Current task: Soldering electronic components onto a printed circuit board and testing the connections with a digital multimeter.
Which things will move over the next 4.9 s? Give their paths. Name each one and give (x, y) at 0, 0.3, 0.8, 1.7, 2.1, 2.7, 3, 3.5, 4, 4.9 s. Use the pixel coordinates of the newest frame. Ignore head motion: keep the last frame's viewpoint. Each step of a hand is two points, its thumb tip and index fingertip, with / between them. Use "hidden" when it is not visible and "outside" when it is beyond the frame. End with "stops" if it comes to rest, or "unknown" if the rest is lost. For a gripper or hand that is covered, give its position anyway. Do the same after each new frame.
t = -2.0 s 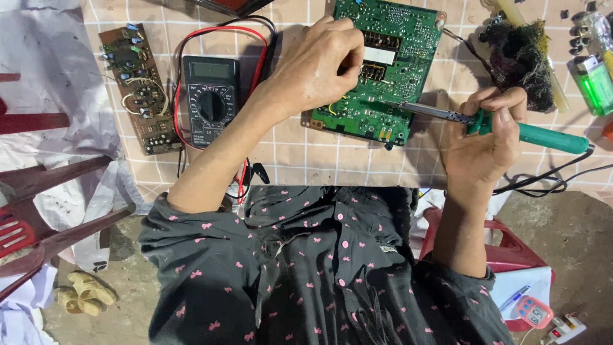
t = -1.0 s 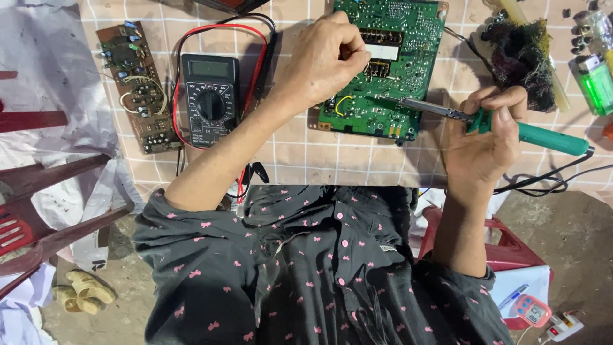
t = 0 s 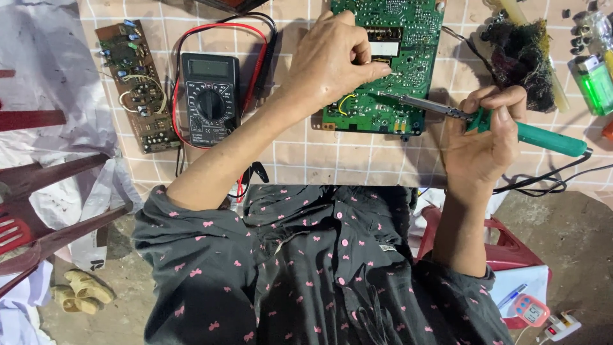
green-handled soldering iron: (483, 120) (484, 120) (467, 117) (454, 118) (448, 118) stops
left hand: (388, 72)/(360, 68) (374, 57)/(357, 62) (374, 49)/(358, 55) (376, 50)/(359, 56) (376, 50)/(359, 58) (374, 61)/(360, 59) stops
right hand: (493, 111)/(491, 110) (496, 111)/(493, 110) (476, 114)/(479, 108) (457, 115)/(457, 106) (457, 115)/(460, 110) (463, 113)/(459, 106) (457, 115)/(459, 111) (462, 116)/(460, 109) (454, 116)/(455, 110) (456, 117)/(460, 114)

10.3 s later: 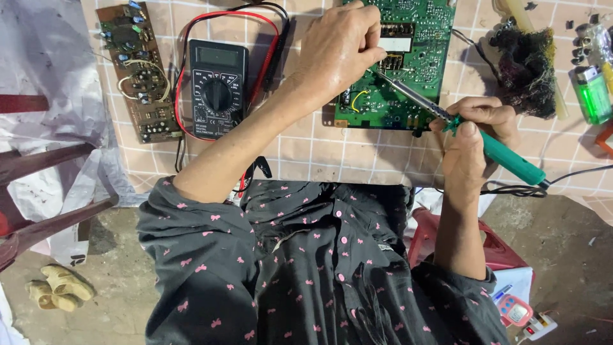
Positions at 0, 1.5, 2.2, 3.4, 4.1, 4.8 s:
right hand: (469, 124)/(469, 118) (475, 115)/(469, 113) (485, 111)/(477, 106) (479, 112)/(481, 122) (475, 119)/(478, 122) (474, 116)/(471, 114)

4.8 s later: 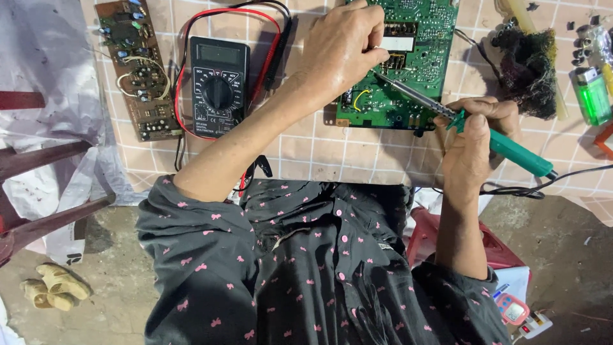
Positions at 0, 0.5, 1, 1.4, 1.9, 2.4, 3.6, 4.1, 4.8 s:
green-handled soldering iron: (461, 121) (462, 120) (460, 120) (463, 119) (461, 128) (528, 129) outside outside outside
left hand: (385, 54)/(373, 47) (386, 53)/(373, 47) (386, 54)/(372, 47) (387, 55)/(373, 47) (387, 53)/(373, 47) (392, 54)/(378, 50) (313, 165)/(310, 160) (334, 130)/(325, 106) (335, 122)/(328, 103)
right hand: (478, 116)/(475, 114) (478, 115)/(472, 111) (477, 113)/(473, 112) (482, 108)/(479, 116) (474, 123)/(472, 123) (532, 117)/(524, 108) outside outside (611, 107)/(589, 97)

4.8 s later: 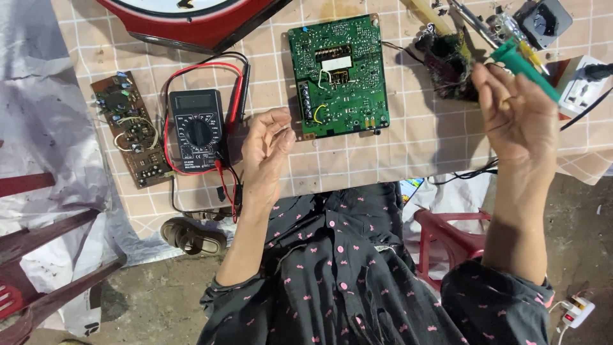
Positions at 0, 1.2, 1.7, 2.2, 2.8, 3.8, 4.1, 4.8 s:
dark multicoloured scouring cloth: (450, 65) (384, 117) (412, 139) (405, 178) (392, 178) (395, 162) (398, 174) (387, 177)
left hand: (293, 133)/(285, 119) (375, 118)/(366, 103) (347, 116)/(330, 87) (388, 172)/(378, 166) (381, 183)/(383, 163) (395, 184)/(385, 146) (381, 177)/(382, 166) (378, 178)/(377, 172)
right hand: (508, 73)/(494, 70) (433, 139)/(441, 106) (448, 153)/(457, 140) (414, 165)/(413, 142) (437, 155)/(433, 141) (392, 174)/(401, 159) (377, 192)/(389, 159) (377, 171)/(385, 167)

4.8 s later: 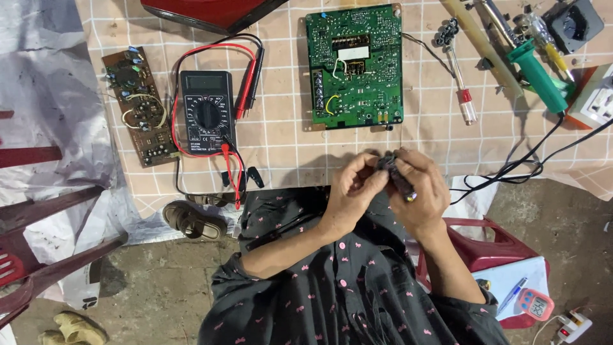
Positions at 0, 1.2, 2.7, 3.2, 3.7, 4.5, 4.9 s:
green circuit board: (354, 66) (367, 71) (367, 75) (362, 73) (361, 74) (371, 80) (364, 81)
dark multicoloured scouring cloth: (396, 174) (433, 108) (385, 78) (378, 81) (368, 84) (408, 59) (377, 18)
left hand: (388, 174)/(387, 167) (328, 89)/(309, 56) (327, 103)/(314, 78) (328, 101)/(317, 74) (330, 101)/(324, 71) (328, 112)/(329, 82) (327, 112)/(331, 80)
right hand: (387, 167)/(396, 164) (430, 106)/(429, 86) (380, 73)/(375, 68) (374, 72)/(366, 67) (364, 76)/(356, 72) (409, 44)/(411, 42) (378, 1)/(363, 4)

